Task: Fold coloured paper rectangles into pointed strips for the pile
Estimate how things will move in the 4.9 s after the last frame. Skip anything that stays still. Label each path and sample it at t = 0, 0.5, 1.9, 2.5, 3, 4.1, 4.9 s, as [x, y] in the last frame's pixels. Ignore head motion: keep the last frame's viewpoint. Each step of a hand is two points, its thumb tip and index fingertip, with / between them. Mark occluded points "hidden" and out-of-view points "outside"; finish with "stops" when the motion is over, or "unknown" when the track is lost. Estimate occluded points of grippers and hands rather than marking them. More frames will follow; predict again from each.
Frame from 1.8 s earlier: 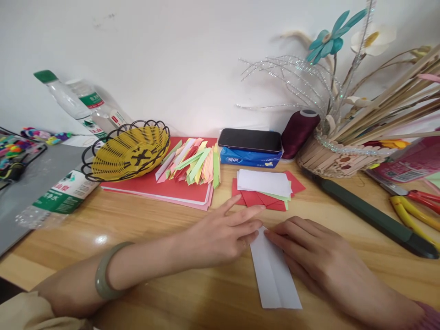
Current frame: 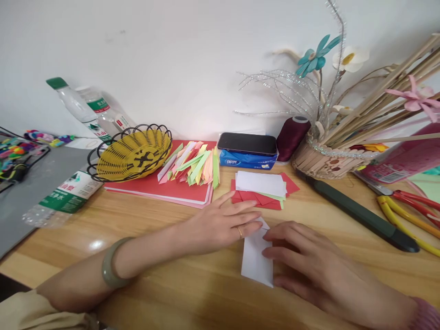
white paper rectangle: [258, 252] [258, 235] [274, 231] [251, 240] [277, 218] [273, 213] [273, 214]
left hand: [246, 230]/[259, 227] [245, 253]/[248, 252] [256, 247]/[268, 234] [248, 231]/[255, 221] [258, 208]/[277, 202] [257, 232]/[258, 229] [255, 234]/[253, 235]
right hand: [277, 268]/[264, 258] [273, 264]/[263, 245] [276, 243]/[263, 224] [303, 252]/[282, 246] [285, 241]/[270, 235] [273, 225]/[275, 235] [272, 225]/[275, 233]

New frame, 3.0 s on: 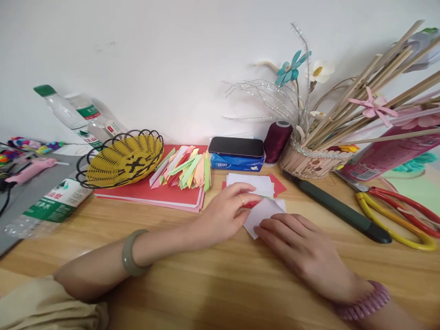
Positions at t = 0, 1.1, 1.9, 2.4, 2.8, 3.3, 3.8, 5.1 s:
white paper rectangle: [263, 217] [259, 210] [259, 210] [259, 210] [262, 219] [259, 250] [258, 249] [252, 251]
left hand: [246, 209]/[263, 202] [246, 231]/[247, 229] [244, 234]/[243, 235] [244, 232]/[246, 230] [238, 221]/[239, 221] [247, 229]/[244, 232] [245, 231]/[247, 230] [241, 230]/[248, 228]
right hand: [269, 238]/[257, 234] [261, 224]/[263, 233] [260, 224]/[263, 232] [286, 236]/[265, 232] [278, 263]/[251, 252] [266, 228]/[267, 235] [262, 223]/[266, 227] [267, 238]/[254, 235]

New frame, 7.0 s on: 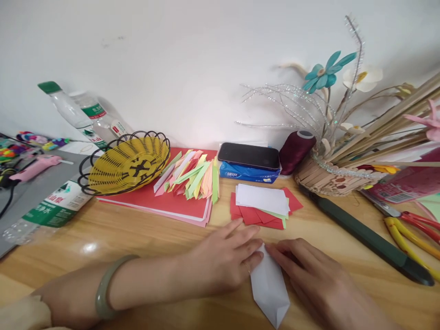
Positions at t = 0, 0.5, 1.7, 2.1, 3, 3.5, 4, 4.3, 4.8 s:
white paper rectangle: [269, 285] [267, 267] stops
left hand: [255, 261]/[263, 253] [255, 249]/[263, 247] [224, 166]/[222, 143] [224, 167]/[223, 144] [224, 168]/[224, 145] [224, 168]/[224, 145] [224, 168]/[224, 145] [224, 168]/[224, 144] [225, 157]/[230, 146]
right hand: [288, 268]/[265, 254] [306, 233]/[288, 214] [259, 206]/[278, 169] [265, 185]/[288, 142] [263, 187]/[281, 149] [260, 180]/[273, 146] [241, 169]/[240, 141] [242, 169]/[241, 137] [257, 172]/[250, 158]

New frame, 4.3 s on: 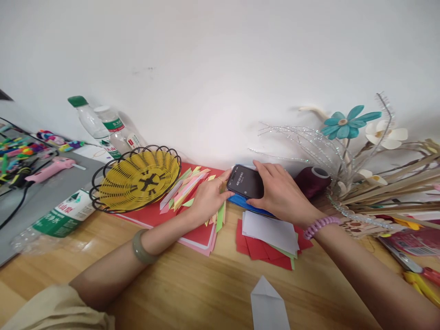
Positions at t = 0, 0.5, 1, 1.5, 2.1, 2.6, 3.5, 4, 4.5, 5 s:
white paper rectangle: [270, 313] [270, 313] [263, 315] [265, 299] [265, 303] [264, 298] [265, 299] [265, 300] [263, 298] [261, 293]
left hand: [231, 192]/[234, 168] [235, 186]/[241, 175] outside [251, 314]/[251, 312] [251, 321]/[249, 320] [253, 314]/[250, 317] [254, 306]/[248, 307] [254, 306]/[248, 305] [247, 306]/[255, 304] outside/[268, 319]
right hand: [250, 196]/[251, 164] [268, 210]/[261, 192] outside/[275, 317] outside/[283, 313] [293, 320]/[287, 320] [288, 310]/[287, 318] [288, 307]/[283, 306] [288, 300]/[284, 309] [285, 299]/[288, 303] [286, 298]/[287, 302]

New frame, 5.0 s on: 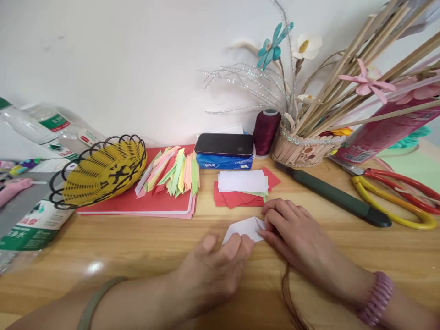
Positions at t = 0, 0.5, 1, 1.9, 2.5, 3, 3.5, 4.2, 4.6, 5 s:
left hand: [240, 257]/[250, 246] [221, 266]/[234, 254] [221, 240]/[228, 237] [235, 252]/[235, 244] [234, 244]/[235, 235] [232, 246]/[232, 242] [233, 234]/[233, 241] [233, 231]/[232, 238] [233, 228]/[230, 234] [232, 229]/[236, 228]
right hand: [263, 226]/[265, 229] [263, 227]/[265, 229] [280, 258]/[258, 255] [273, 245]/[260, 235] [270, 244]/[258, 233] [272, 245]/[262, 235] [269, 233]/[263, 234] [265, 225]/[263, 232] [264, 222]/[265, 232] [274, 237]/[248, 227]

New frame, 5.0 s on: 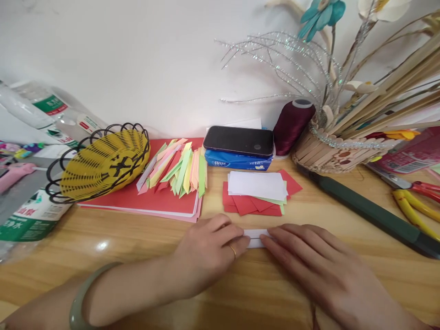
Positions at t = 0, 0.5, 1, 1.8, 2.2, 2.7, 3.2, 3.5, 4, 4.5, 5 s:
left hand: [243, 242]/[247, 241] [236, 274]/[249, 257] [233, 279]/[245, 256] [227, 261]/[240, 252] [232, 262]/[242, 251] [238, 255]/[241, 252] [242, 261]/[238, 262] [242, 262]/[235, 265] [243, 265]/[247, 258] [247, 261]/[239, 257] [245, 261]/[245, 253]
right hand: [297, 262]/[263, 243] [305, 275]/[265, 250] [302, 276]/[264, 249] [305, 273]/[267, 248] [305, 270]/[267, 248] [290, 257]/[270, 248] [284, 255]/[273, 255] [277, 246]/[278, 253] [276, 239]/[277, 247] [275, 237]/[278, 246] [266, 253]/[264, 253]

